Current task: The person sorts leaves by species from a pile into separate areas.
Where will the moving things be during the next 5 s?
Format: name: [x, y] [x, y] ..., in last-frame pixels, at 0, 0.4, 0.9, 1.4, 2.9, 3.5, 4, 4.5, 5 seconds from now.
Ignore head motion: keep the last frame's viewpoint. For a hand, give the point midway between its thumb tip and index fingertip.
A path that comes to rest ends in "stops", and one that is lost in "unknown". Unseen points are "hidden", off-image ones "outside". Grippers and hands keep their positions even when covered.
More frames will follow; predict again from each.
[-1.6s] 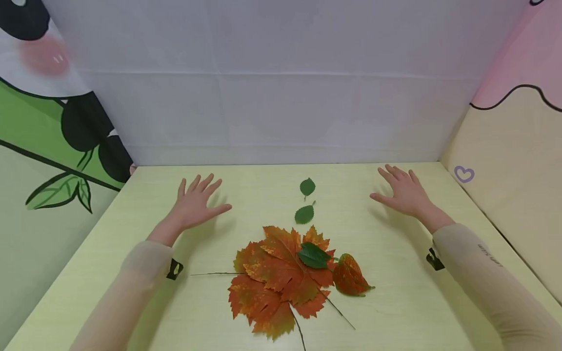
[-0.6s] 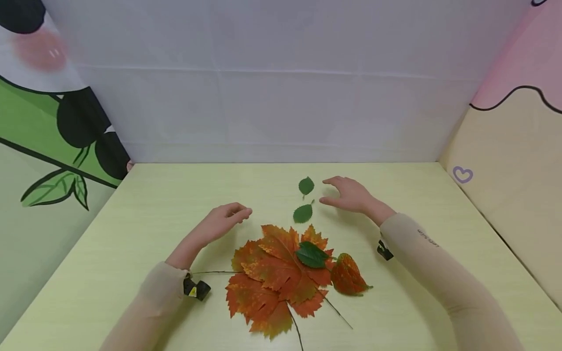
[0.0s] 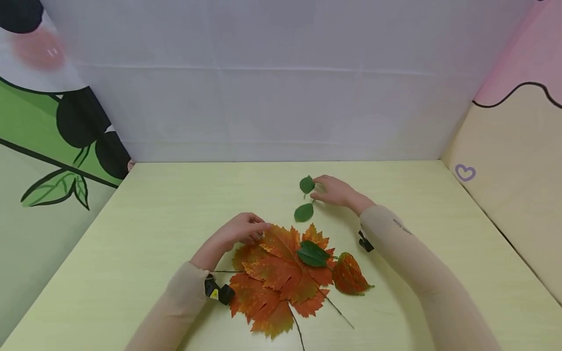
small green leaf: [306, 184] [306, 185] [306, 186] [308, 187] [341, 179] [378, 175] [394, 178] [409, 179] [418, 181]
right hand: [303, 188] [297, 190] [297, 192] [304, 191] [341, 180] [376, 179] [391, 183] [404, 186] [416, 187]

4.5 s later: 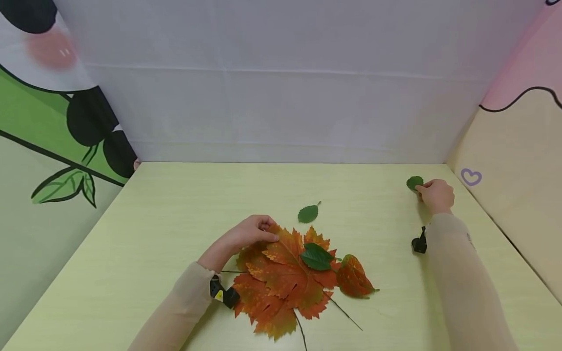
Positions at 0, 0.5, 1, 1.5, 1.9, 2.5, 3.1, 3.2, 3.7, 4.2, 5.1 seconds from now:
small green leaf: [414, 182] [423, 184] [427, 182] [424, 180] [425, 181] stops
small dark green leaf: [316, 256] [316, 256] [316, 256] [316, 256] [316, 256] [316, 256] [316, 256] [316, 256] [315, 257] [315, 258] [333, 222]
right hand: [409, 189] [421, 190] [429, 192] [416, 183] [387, 178] [350, 198] [322, 240] [319, 246] [316, 255] [317, 254] [332, 226]

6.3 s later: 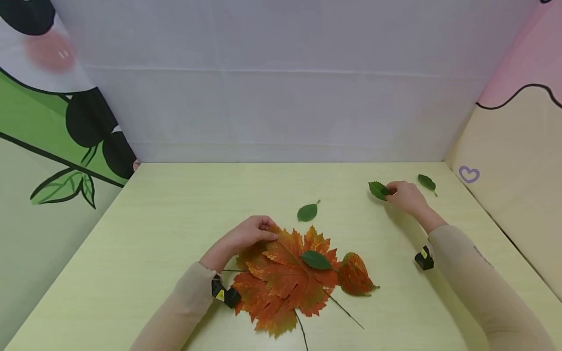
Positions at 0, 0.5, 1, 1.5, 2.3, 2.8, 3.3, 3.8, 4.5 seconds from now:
small dark green leaf: [378, 190] [394, 184] [407, 182] [411, 181] [410, 182] [409, 177] [408, 171] stops
small green leaf: [316, 259] [316, 259] [316, 259] [316, 259] [316, 259] [316, 259] [316, 259] [316, 259] [319, 248]
right hand: [376, 193] [392, 188] [403, 188] [409, 188] [412, 185] [382, 177] [347, 197] [332, 221] [318, 247]

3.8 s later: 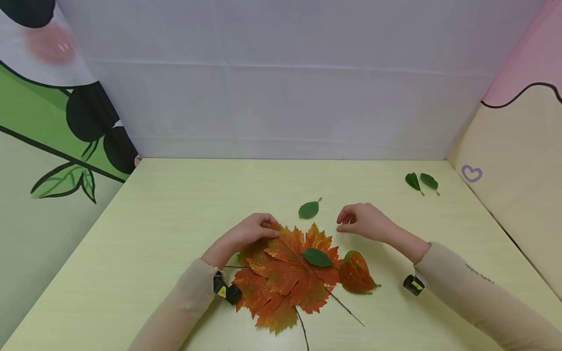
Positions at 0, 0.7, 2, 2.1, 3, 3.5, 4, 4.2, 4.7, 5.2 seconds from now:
small green leaf: [317, 257] [315, 257] [324, 232] [326, 227] [357, 199] [373, 190] [384, 183] [388, 182] [396, 181] [401, 180]
right hand: [330, 228] [314, 255] [321, 233] [324, 227] [355, 203] [369, 193] [380, 186] [385, 185] [393, 184] [397, 186]

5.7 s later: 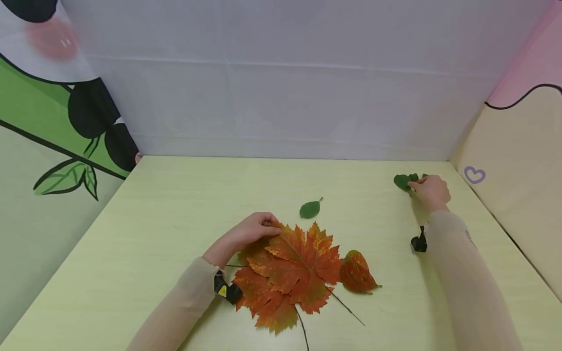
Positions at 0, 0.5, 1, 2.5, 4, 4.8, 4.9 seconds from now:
small green leaf: [310, 210] [310, 210] [310, 210] [309, 212] [341, 196] [368, 187] [371, 186]
right hand: [402, 185] [373, 181] [338, 192] [306, 213] [339, 195] [366, 187] [369, 186]

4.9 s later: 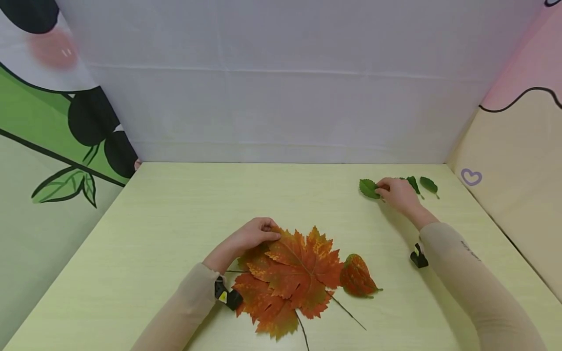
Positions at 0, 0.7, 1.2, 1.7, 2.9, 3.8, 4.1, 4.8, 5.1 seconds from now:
small green leaf: [370, 189] [385, 187] stops
orange oval leaf: [357, 276] [357, 276] [357, 276] [357, 276] [357, 276] [359, 277] [360, 276] [387, 230] [402, 220]
right hand: [368, 189] [383, 189] [385, 193] [386, 193] [364, 226] [349, 260] [352, 260] [379, 220] [394, 210]

